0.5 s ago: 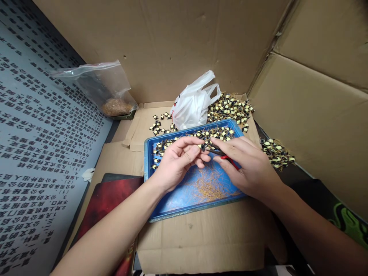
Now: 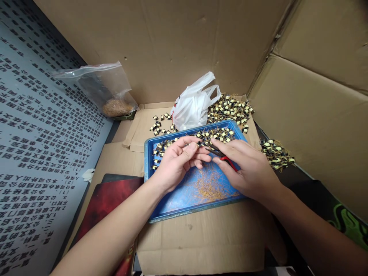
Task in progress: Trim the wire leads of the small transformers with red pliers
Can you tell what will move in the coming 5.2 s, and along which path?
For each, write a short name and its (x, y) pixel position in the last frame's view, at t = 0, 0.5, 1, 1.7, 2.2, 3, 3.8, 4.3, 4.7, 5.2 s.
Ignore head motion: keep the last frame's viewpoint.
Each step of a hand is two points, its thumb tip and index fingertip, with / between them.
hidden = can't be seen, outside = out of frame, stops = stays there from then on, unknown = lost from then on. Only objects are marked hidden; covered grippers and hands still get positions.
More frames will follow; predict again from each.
red-handled pliers: (223, 156) (225, 156) (232, 157) (235, 161) (233, 159) (234, 162) (231, 163) (234, 161) (232, 163) (230, 159)
small yellow and black transformer: (198, 145) (193, 144) (200, 154) (210, 161) (210, 161) (209, 161) (213, 162) (212, 160) (211, 160) (208, 158)
left hand: (200, 145)/(201, 142) (194, 144)/(193, 147) (201, 153)/(203, 154) (213, 162)/(214, 158) (211, 159)/(214, 161) (211, 160)/(212, 163) (216, 164)/(220, 160) (213, 162)/(218, 157) (215, 164)/(215, 158) (212, 167)/(207, 154)
right hand: (218, 158)/(209, 141) (218, 159)/(211, 141) (216, 161)/(211, 150) (215, 160)/(217, 166) (213, 162)/(215, 162) (214, 163)/(214, 165) (216, 164)/(221, 169) (217, 162)/(221, 163) (218, 163)/(217, 164) (218, 164)/(220, 156)

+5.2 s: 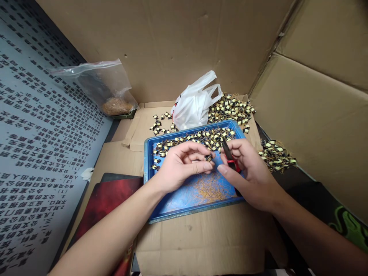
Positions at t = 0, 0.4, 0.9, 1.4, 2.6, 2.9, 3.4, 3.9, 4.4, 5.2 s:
red-handled pliers: (231, 159) (228, 156) (224, 159) (223, 161) (226, 164) (225, 162) (226, 162) (231, 154) (222, 159) (210, 177)
small yellow and black transformer: (209, 158) (208, 157) (202, 154) (203, 153) (203, 154) (203, 154) (202, 153) (198, 145) (178, 136) hidden
left hand: (213, 168)/(207, 154) (216, 169)/(209, 154) (212, 165)/(204, 151) (210, 165)/(207, 150) (210, 164)/(209, 151) (212, 164)/(209, 150) (211, 164)/(210, 151) (205, 154)/(198, 143) (190, 138)/(176, 134) (197, 145)/(186, 139)
right hand: (219, 165)/(221, 156) (219, 160)/(208, 148) (217, 163)/(208, 146) (217, 165)/(206, 148) (218, 168)/(204, 157) (218, 166)/(205, 154) (219, 166)/(206, 153) (222, 157)/(214, 145) (218, 162)/(217, 157) (211, 151)/(210, 155)

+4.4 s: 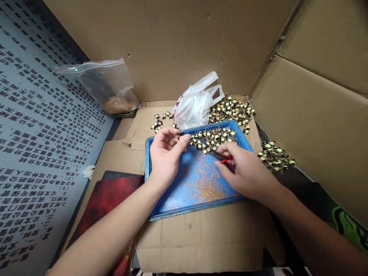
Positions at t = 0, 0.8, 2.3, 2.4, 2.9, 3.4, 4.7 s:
red-handled pliers: (223, 159) (211, 175) stops
small yellow and black transformer: hidden (207, 150) (214, 158) (214, 158) (215, 158) (214, 157) (217, 156)
left hand: (191, 137)/(178, 134) (199, 145)/(187, 138) (215, 166)/(205, 154) (215, 166)/(205, 154) (215, 166)/(206, 155) (214, 163)/(208, 158) (210, 161)/(205, 159)
right hand: (218, 162)/(218, 157) (211, 151)/(211, 154) (217, 158)/(219, 160) (217, 158)/(219, 161) (218, 158)/(219, 161) (217, 157)/(219, 160) (222, 159)/(219, 158)

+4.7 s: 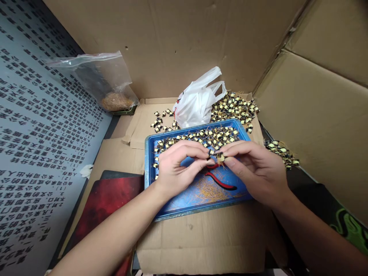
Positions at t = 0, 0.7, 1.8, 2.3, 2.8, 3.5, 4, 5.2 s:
red-handled pliers: (215, 177) (215, 177) (226, 153) (228, 157) (229, 158) (231, 158) (231, 157) (229, 155)
small yellow and black transformer: (211, 153) (205, 154) (199, 146) (202, 147) (202, 148) (203, 149) (196, 141) (198, 150)
small yellow and black transformer: (221, 157) hidden (213, 161) stops
left hand: (213, 162)/(208, 159) (212, 162)/(207, 153) (200, 147)/(197, 142) (204, 150)/(199, 146) (205, 151)/(199, 146) (206, 152)/(200, 147) (199, 146)/(195, 141) (199, 148)/(197, 148)
right hand: (225, 159)/(223, 158) (219, 162)/(215, 159) (226, 159)/(223, 155) (221, 161)/(223, 154) (223, 161)/(223, 154) (225, 161)/(224, 156) (225, 159)/(225, 153) (222, 159)/(222, 152)

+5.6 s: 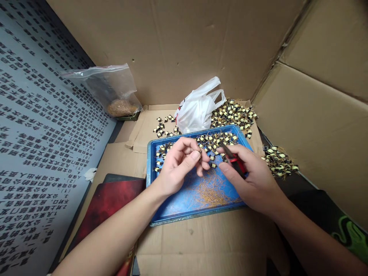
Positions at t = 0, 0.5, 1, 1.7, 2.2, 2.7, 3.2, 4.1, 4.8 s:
red-handled pliers: (233, 159) (236, 157) (234, 159) (232, 159) (231, 159) (227, 154) (224, 161) stops
small yellow and black transformer: (200, 153) (212, 163) (214, 163) (216, 165) (214, 164) (203, 149) (204, 151) stops
left hand: (202, 155)/(200, 153) (218, 172)/(215, 160) (218, 170)/(219, 161) (219, 171)/(220, 163) (219, 172)/(219, 163) (204, 151)/(209, 144) (202, 153)/(210, 146) (207, 157)/(209, 145) (207, 159)/(209, 146)
right hand: (221, 163)/(218, 153) (223, 160)/(219, 163) (219, 162)/(222, 169) (218, 164)/(226, 171) (218, 162)/(222, 169) (227, 162)/(218, 149) (224, 165)/(215, 149) (227, 168)/(214, 152) (228, 167)/(215, 153)

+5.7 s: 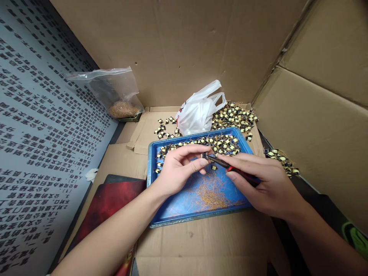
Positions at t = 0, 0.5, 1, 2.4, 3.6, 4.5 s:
red-handled pliers: (228, 167) (230, 166) (244, 163) (233, 168) (226, 169) (226, 172)
small yellow and black transformer: (205, 156) (206, 156) (212, 165) (210, 164) (203, 162) (203, 167)
left hand: (209, 163)/(210, 150) (210, 165)/(210, 151) (216, 175)/(215, 163) (213, 167)/(209, 165) (208, 166)/(201, 164) (208, 171)/(202, 168)
right hand: (230, 173)/(217, 158) (230, 173)/(218, 157) (225, 166)/(223, 170) (219, 169)/(217, 163) (225, 170)/(212, 162) (225, 173)/(209, 166)

